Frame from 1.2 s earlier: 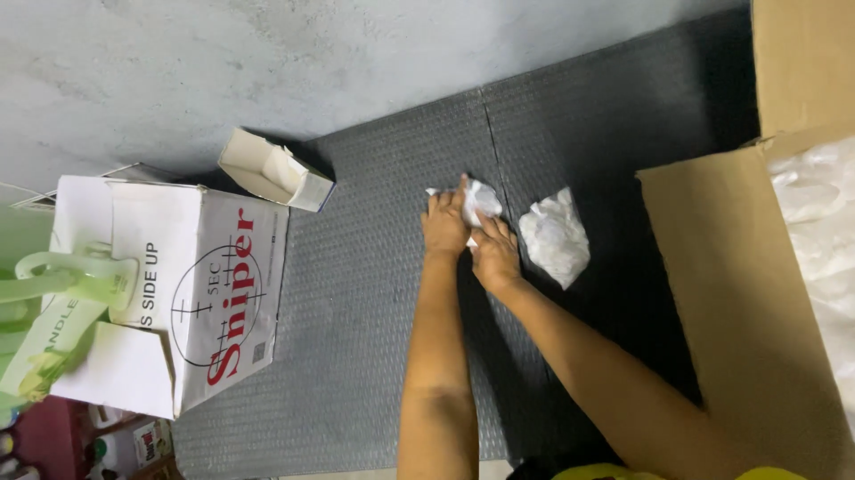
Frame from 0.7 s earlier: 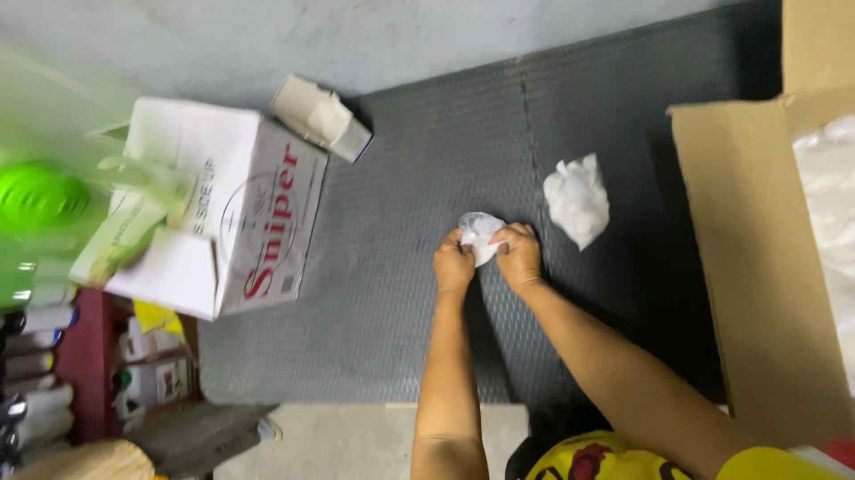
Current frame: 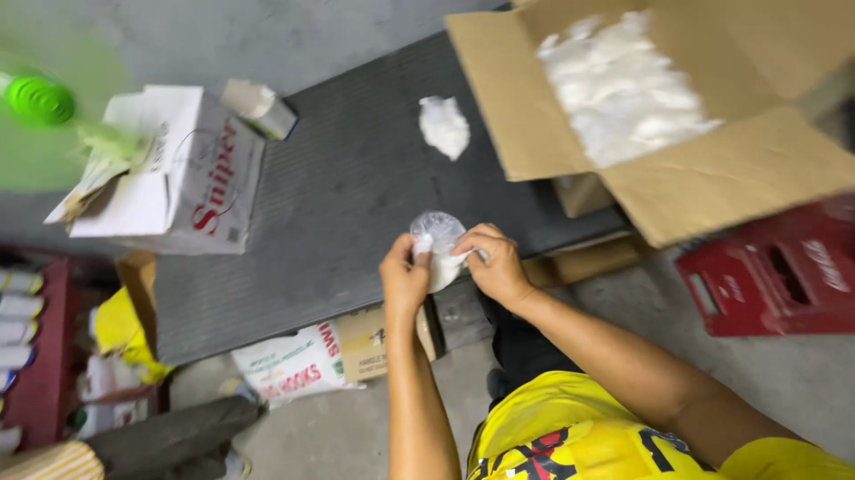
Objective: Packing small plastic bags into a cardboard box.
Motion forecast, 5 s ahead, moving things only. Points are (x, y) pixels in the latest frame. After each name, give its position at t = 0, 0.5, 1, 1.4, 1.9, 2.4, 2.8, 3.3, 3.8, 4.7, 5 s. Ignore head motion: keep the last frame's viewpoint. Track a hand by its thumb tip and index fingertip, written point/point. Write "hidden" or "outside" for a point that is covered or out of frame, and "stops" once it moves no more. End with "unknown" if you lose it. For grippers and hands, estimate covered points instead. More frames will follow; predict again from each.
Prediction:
small plastic bag of white powder: (438, 248) (615, 189) (690, 97) (636, 126) (618, 137) stops
small plastic bag of white powder: (444, 128) (444, 128) (444, 128) (444, 128) (444, 128) (444, 128) (444, 128) (444, 128) (443, 135) (448, 205) (444, 239)
left hand: (428, 246)/(423, 244) (597, 185)/(593, 183) (669, 95)/(663, 93) (618, 128)/(613, 108) (647, 123)/(649, 105) (589, 153)/(587, 141) (438, 210)/(437, 202) (413, 184)/(413, 178) (430, 145)/(432, 134) (433, 202)/(433, 188) (434, 218)/(430, 218)
right hand: (474, 252)/(460, 250) (648, 203)/(635, 199) (731, 91)/(719, 89) (659, 129)/(653, 128) (659, 124)/(654, 116) (594, 157)/(588, 149) (448, 213)/(444, 208) (423, 187)/(419, 183) (439, 150)/(436, 139) (462, 198)/(456, 196) (464, 223)/(458, 221)

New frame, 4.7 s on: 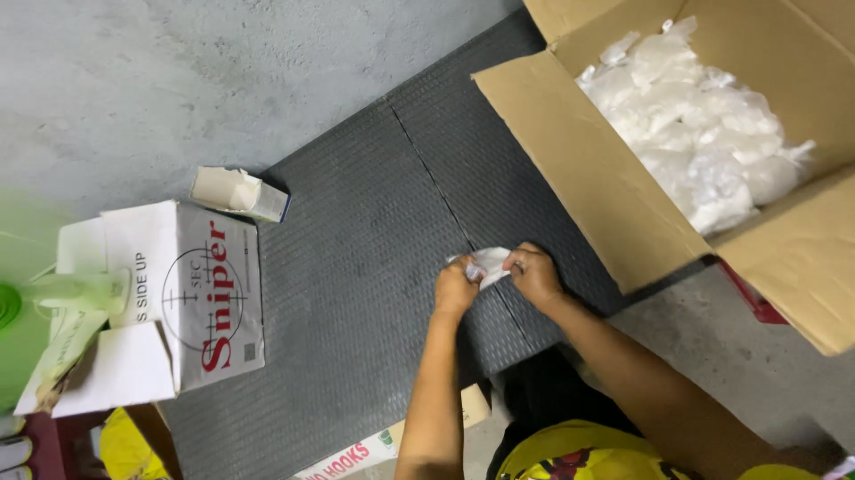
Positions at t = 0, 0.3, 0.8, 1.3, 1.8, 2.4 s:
small plastic bag of white powder: (488, 265) (514, 329) (665, 352) (839, 233) (726, 160) (710, 167)
left hand: (479, 275)/(474, 260) (513, 326)/(507, 324) (724, 382)/(703, 375) outside (767, 133)/(752, 132) (753, 140)/(741, 131)
right hand: (512, 265)/(507, 266) (547, 320)/(541, 321) (751, 364)/(754, 368) outside (801, 129)/(801, 133) (748, 138)/(741, 135)

